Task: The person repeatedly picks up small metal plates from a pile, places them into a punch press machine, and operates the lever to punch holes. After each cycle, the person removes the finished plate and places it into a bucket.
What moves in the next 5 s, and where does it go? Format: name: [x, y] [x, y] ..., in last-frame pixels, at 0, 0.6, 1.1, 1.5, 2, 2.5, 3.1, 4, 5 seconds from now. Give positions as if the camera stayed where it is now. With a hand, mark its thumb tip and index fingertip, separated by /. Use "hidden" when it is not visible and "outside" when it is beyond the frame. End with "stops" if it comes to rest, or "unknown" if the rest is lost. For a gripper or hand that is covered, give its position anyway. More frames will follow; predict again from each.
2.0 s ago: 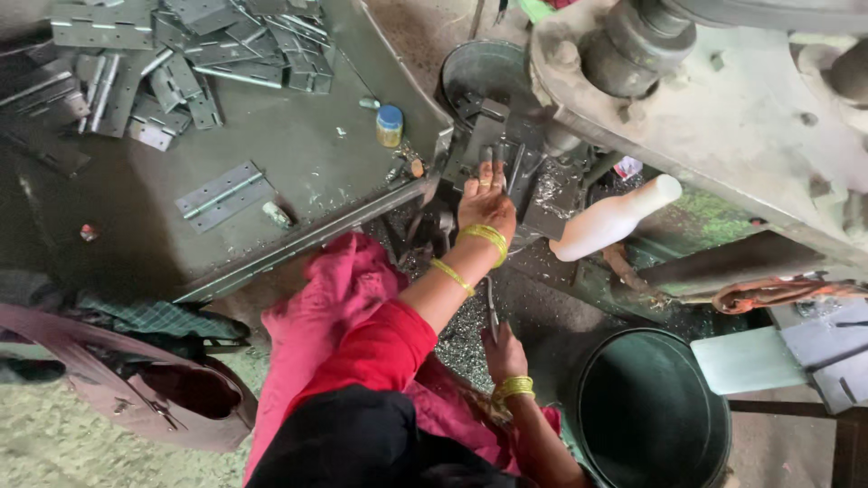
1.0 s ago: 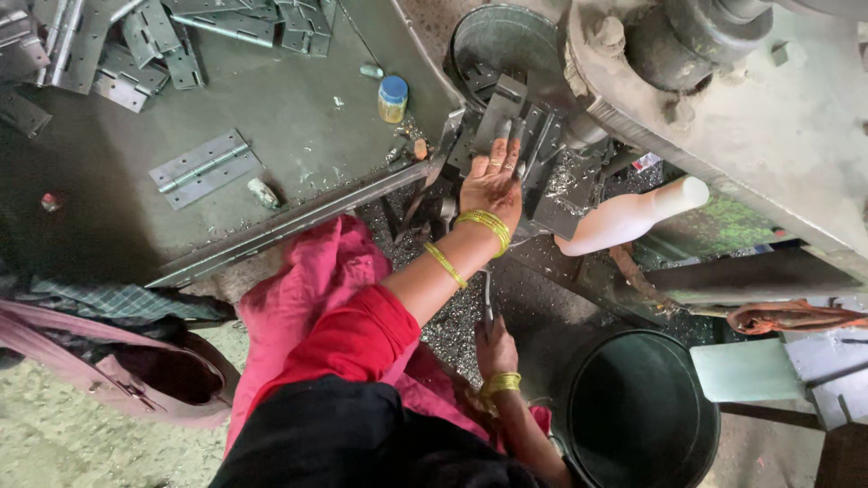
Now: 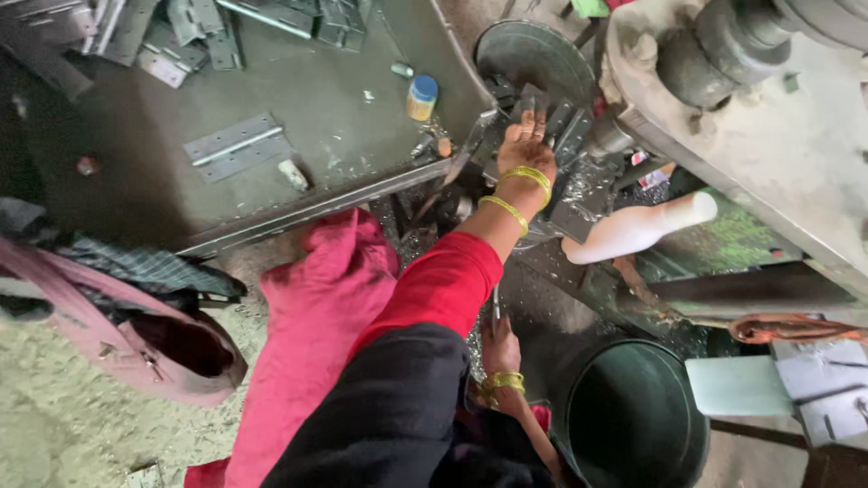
metal press lever: [496, 305] [521, 291] [522, 284] [511, 288] [506, 285] [506, 297] [490, 310] [499, 306] [498, 300]
steel hinge: [237, 146] [245, 133] [230, 130] [479, 198] [553, 220] [551, 190] [537, 188] [559, 165] [553, 163]
left hand: [533, 162]/[537, 139] [266, 161]/[241, 126] [240, 146]/[236, 127] [456, 199]/[454, 177] [527, 210]/[524, 189] [515, 209]/[514, 189] [500, 205]/[500, 188] [526, 186]/[532, 165] [521, 200]/[531, 175]
right hand: [485, 330]/[495, 329] [537, 294]/[553, 285] [535, 298]/[548, 288] [526, 297]/[528, 290] [517, 301]/[527, 285] [494, 313]/[516, 299] [481, 323]/[494, 329] stops

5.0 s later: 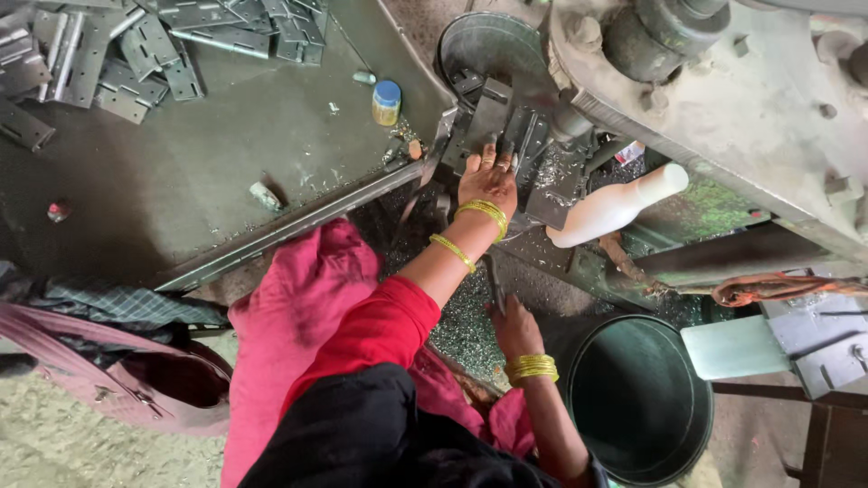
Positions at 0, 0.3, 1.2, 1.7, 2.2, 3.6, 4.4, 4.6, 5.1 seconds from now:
metal press lever: [495, 287] [491, 299] [493, 284] [504, 281] [486, 297] [487, 302] [504, 287] [509, 286] [513, 273]
steel hinge: [522, 144] [516, 140] [538, 202] [516, 187] [506, 173] [526, 129] [308, 95] [227, 10] outside
folded steel hinge: [221, 38] [221, 38] [221, 38] [221, 38] [221, 38] [221, 38] [221, 38] [221, 38] [246, 112]
left hand: [503, 185]/[510, 159] [504, 180]/[510, 155] [509, 208]/[523, 191] [492, 226]/[490, 205] [495, 201]/[490, 194] [506, 144]/[499, 118] [372, 134]/[364, 126] [282, 51]/[270, 34] [303, 69]/[281, 67]
right hand: [484, 312]/[498, 314] [486, 312]/[499, 313] [485, 305]/[502, 303] [489, 302]/[514, 297] [482, 315]/[497, 313] [487, 316]/[500, 314] [507, 312]/[522, 289] [516, 310]/[524, 285] [522, 298]/[529, 281]

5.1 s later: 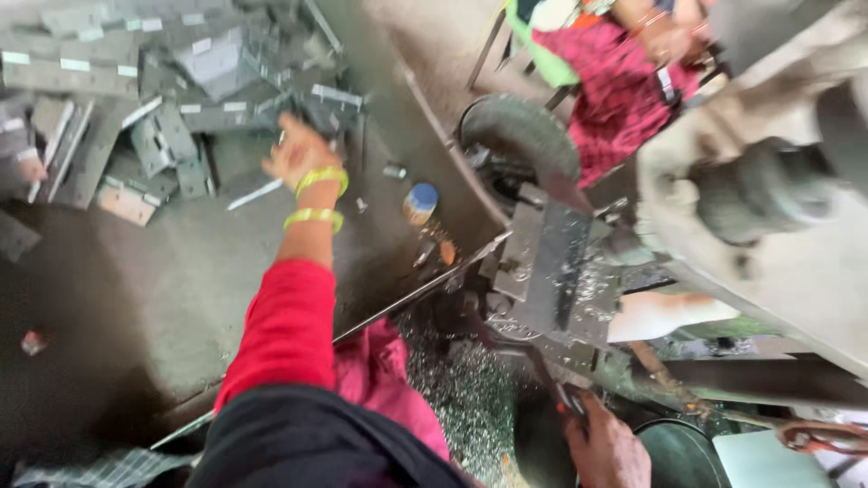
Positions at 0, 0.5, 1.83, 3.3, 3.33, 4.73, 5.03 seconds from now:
metal press lever: [553, 384] [570, 393] [556, 382] [509, 403] [512, 404] [555, 411] [549, 406]
steel hinge: [287, 133] [319, 197] [516, 313] [544, 278] [543, 273] [549, 320] [573, 298]
folded steel hinge: [258, 190] hidden [282, 254] stops
left hand: [319, 137]/[295, 133] [319, 220]/[314, 197] [510, 337]/[513, 316] [501, 272]/[489, 271] [489, 268]/[471, 266] [521, 339]/[535, 321] [598, 313]/[605, 290]
right hand: [567, 416]/[571, 393] [573, 420]/[587, 409] [549, 404]/[562, 392] [504, 426]/[515, 428] [504, 427]/[515, 429] [574, 413]/[584, 395] [552, 414]/[567, 397]

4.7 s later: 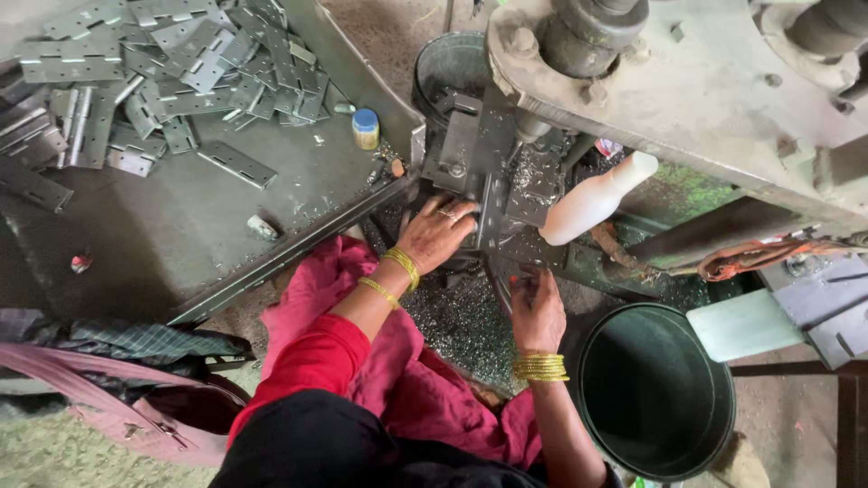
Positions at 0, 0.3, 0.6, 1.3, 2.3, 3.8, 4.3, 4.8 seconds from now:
steel hinge: [486, 210] [503, 188] [483, 191] [494, 167] [486, 161] [512, 122] [494, 137] [494, 137]
steel hinge: hidden hidden hidden hidden hidden hidden [287, 92] [316, 150]
left hand: [463, 230]/[475, 213] [526, 196]/[532, 176] [481, 216]/[476, 209] [488, 187]/[483, 181] [478, 198]/[478, 173] [495, 156]/[489, 132] [314, 120]/[312, 100] [314, 174]/[312, 161]
right hand: [516, 285]/[528, 272] [498, 289]/[516, 278] [494, 292]/[500, 289] [489, 304]/[504, 302] [484, 308]/[499, 314] [485, 317]/[497, 321] [528, 278]/[542, 262] [526, 272]/[536, 258]

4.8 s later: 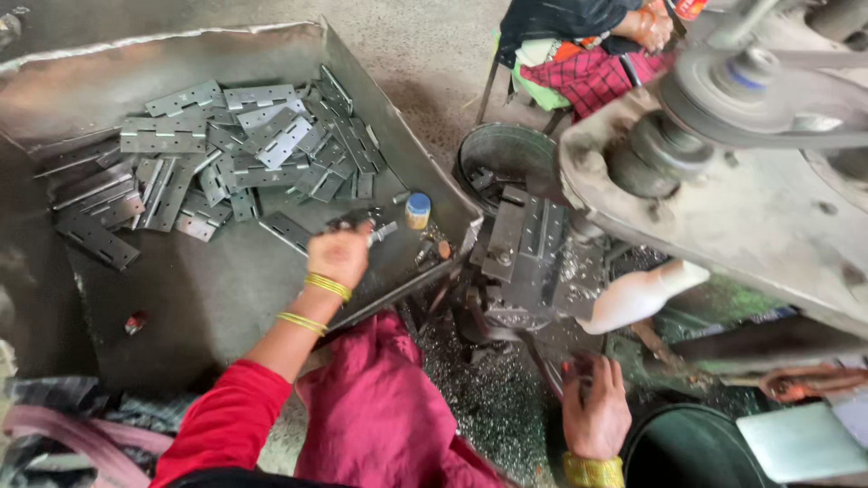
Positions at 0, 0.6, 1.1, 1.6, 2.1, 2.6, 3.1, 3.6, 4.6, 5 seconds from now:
metal press lever: [545, 369] [538, 385] [529, 370] [517, 388] [519, 386] [529, 378] [521, 385] [538, 386] [519, 382] [521, 386]
steel hinge: [364, 228] [356, 279] stops
steel hinge: hidden [304, 199] [533, 297] [530, 290] [533, 267] [543, 238] [539, 238] [540, 286] [530, 253] [542, 243]
left hand: [355, 245]/[353, 232] [304, 197]/[307, 190] [521, 322]/[542, 307] [513, 298]/[514, 283] [518, 290]/[516, 264] [522, 253]/[514, 234] [518, 258]/[524, 236] [547, 277]/[556, 252] [526, 279]/[521, 278] [528, 261]/[524, 230]
right hand: [571, 370]/[581, 355] [559, 377]/[566, 371] [532, 387]/[542, 375] [505, 407]/[521, 417] [513, 403]/[528, 409] [522, 408]/[532, 411] [519, 401]/[541, 397] [544, 377]/[579, 364] [513, 400]/[528, 398] [517, 401]/[535, 405]

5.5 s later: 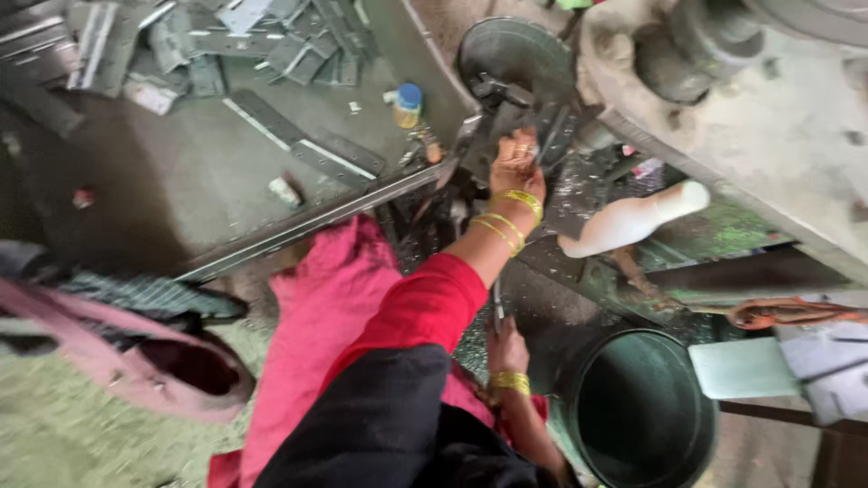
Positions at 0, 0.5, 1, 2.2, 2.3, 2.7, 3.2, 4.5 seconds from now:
metal press lever: [498, 306] [509, 275] [513, 277] [501, 293] [505, 276] [495, 295] [506, 285] [498, 280]
steel hinge: [339, 159] [339, 155] [358, 136] [518, 193] [517, 182] [516, 191] [527, 163] [510, 196]
steel hinge: [545, 136] [545, 124] [545, 124] [545, 124] [545, 124] [545, 124] [552, 104] hidden
left hand: [532, 162]/[526, 129] [335, 162]/[361, 128] [352, 130]/[347, 124] [505, 224]/[505, 198] [508, 204]/[507, 177] [506, 207]/[515, 175] [509, 187]/[521, 159] [493, 228]/[497, 197]
right hand: [489, 323]/[506, 321] [514, 300]/[530, 296] [503, 296]/[527, 283] [497, 314]/[513, 310] [504, 306]/[521, 301] [490, 314]/[504, 313] [492, 313]/[506, 314] [497, 300]/[512, 299]

